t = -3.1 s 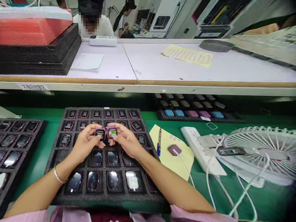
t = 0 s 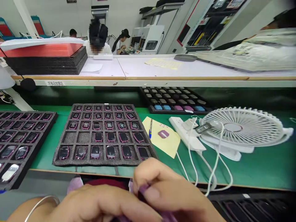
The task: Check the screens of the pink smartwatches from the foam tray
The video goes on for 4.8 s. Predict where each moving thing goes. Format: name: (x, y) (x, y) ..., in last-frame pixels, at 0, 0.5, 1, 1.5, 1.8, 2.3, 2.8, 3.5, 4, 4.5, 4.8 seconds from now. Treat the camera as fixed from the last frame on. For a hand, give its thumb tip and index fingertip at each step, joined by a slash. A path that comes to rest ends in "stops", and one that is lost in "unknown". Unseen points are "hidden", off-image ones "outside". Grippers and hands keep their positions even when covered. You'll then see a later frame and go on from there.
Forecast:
pink smartwatch: hidden hidden outside (95, 121) (100, 106) (97, 112) (100, 113) (101, 115) stops
pink smartwatch: hidden hidden outside (110, 122) (108, 109) (108, 113) (111, 114) (112, 115) stops

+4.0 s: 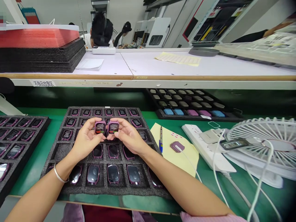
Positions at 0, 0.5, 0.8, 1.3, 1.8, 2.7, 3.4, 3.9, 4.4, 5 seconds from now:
pink smartwatch: (100, 128) (99, 129) (99, 129) (103, 130) (102, 132) (100, 71) hidden hidden (96, 132) (99, 133)
pink smartwatch: (113, 128) (112, 129) (112, 129) (115, 129) (114, 130) (136, 72) hidden hidden (112, 133) (114, 132)
left hand: (105, 135)/(101, 121) (106, 133)/(100, 121) (105, 134)/(100, 121) (104, 131)/(103, 122) (103, 133)/(103, 122) (103, 84)/(101, 40) unknown
right hand: (113, 133)/(110, 121) (112, 134)/(109, 122) (112, 136)/(109, 121) (112, 131)/(111, 123) (112, 134)/(111, 123) (156, 35)/(131, 51) unknown

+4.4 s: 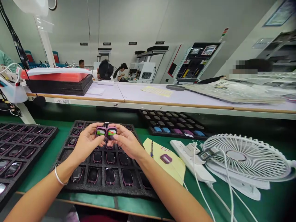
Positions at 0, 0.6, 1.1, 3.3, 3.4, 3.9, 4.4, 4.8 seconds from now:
pink smartwatch: (101, 133) (102, 135) (102, 135) (91, 129) (97, 137) (101, 141) stops
pink smartwatch: (111, 133) (113, 135) (112, 135) (124, 131) (115, 137) (112, 141) (111, 142) (111, 143)
left hand: (107, 136)/(103, 125) (106, 136)/(103, 128) (104, 137)/(103, 128) (89, 126)/(92, 122) (96, 131)/(97, 127) (105, 146)/(102, 134) stops
right hand: (112, 136)/(109, 126) (112, 136)/(109, 130) (111, 140)/(109, 130) (124, 130)/(117, 127) (117, 131)/(113, 130) (112, 146)/(110, 135) (111, 148)/(109, 138) (111, 148)/(109, 138)

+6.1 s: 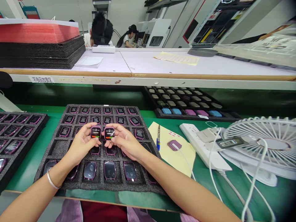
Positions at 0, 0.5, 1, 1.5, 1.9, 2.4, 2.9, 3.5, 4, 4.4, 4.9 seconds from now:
pink smartwatch: (96, 133) (96, 133) (97, 133) (99, 136) (99, 135) (97, 133) (95, 123) (81, 67) hidden (77, 13) (92, 127)
pink smartwatch: (110, 133) (109, 133) (110, 133) (112, 134) (112, 133) (111, 132) (114, 124) (110, 69) hidden hidden (108, 127)
left hand: (101, 139)/(97, 125) (101, 139)/(97, 126) (101, 140)/(97, 126) (102, 137)/(100, 128) (100, 138)/(99, 127) (98, 139)/(98, 124) (98, 134)/(95, 110) (85, 78)/(79, 41) unknown
right hand: (109, 141)/(106, 127) (109, 139)/(106, 126) (112, 142)/(107, 126) (109, 136)/(108, 127) (111, 140)/(108, 127) (112, 140)/(108, 125) (119, 116)/(110, 112) (117, 48)/(104, 47) unknown

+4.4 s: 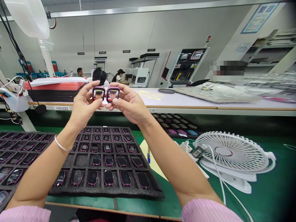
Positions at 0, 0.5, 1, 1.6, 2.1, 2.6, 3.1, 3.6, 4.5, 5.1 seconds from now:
pink smartwatch: (99, 94) (98, 136) (99, 139) (98, 139) (83, 138) (67, 137) (74, 154) (69, 160) (70, 157) (70, 157)
pink smartwatch: (113, 94) (108, 137) (109, 139) (110, 138) (108, 139) (106, 141) (92, 154) (82, 160) hidden hidden
pink smartwatch: (96, 160) (96, 160) (96, 160) (96, 160) (96, 160) (96, 160) hidden hidden (99, 148) (97, 143)
pink smartwatch: (109, 161) (109, 161) (109, 161) (109, 161) (109, 161) (109, 161) (109, 161) (109, 161) (108, 160) (106, 144)
left hand: (107, 101)/(100, 84) (103, 140)/(100, 129) (104, 141)/(100, 132) (99, 139)/(97, 132) unknown
right hand: (112, 102)/(110, 87) (108, 141)/(106, 130) (109, 142)/(106, 134) (111, 138)/(109, 132) unknown

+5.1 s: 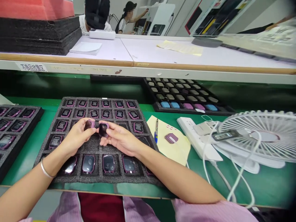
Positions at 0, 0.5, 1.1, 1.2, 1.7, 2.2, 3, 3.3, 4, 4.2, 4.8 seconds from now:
pink smartwatch: (103, 129) (104, 132) (103, 132) (103, 132) (103, 134) (104, 135) (105, 135) (105, 135) (105, 135) (106, 134) (106, 127)
left hand: (99, 129)/(95, 122) (95, 131)/(92, 122) (95, 132)/(94, 123) (95, 132)/(94, 123) (95, 133)/(94, 123) (96, 134)/(96, 124) (96, 135)/(96, 124) (96, 136)/(97, 125) (96, 136)/(97, 125) (97, 136)/(97, 124) (96, 124)/(93, 118)
right hand: (105, 131)/(98, 122) (108, 135)/(99, 125) (107, 135)/(99, 125) (107, 136)/(99, 125) (107, 138)/(99, 126) (108, 139)/(99, 128) (109, 139)/(100, 127) (109, 139)/(100, 127) (110, 138)/(100, 127) (111, 138)/(100, 127) (109, 127)/(102, 119)

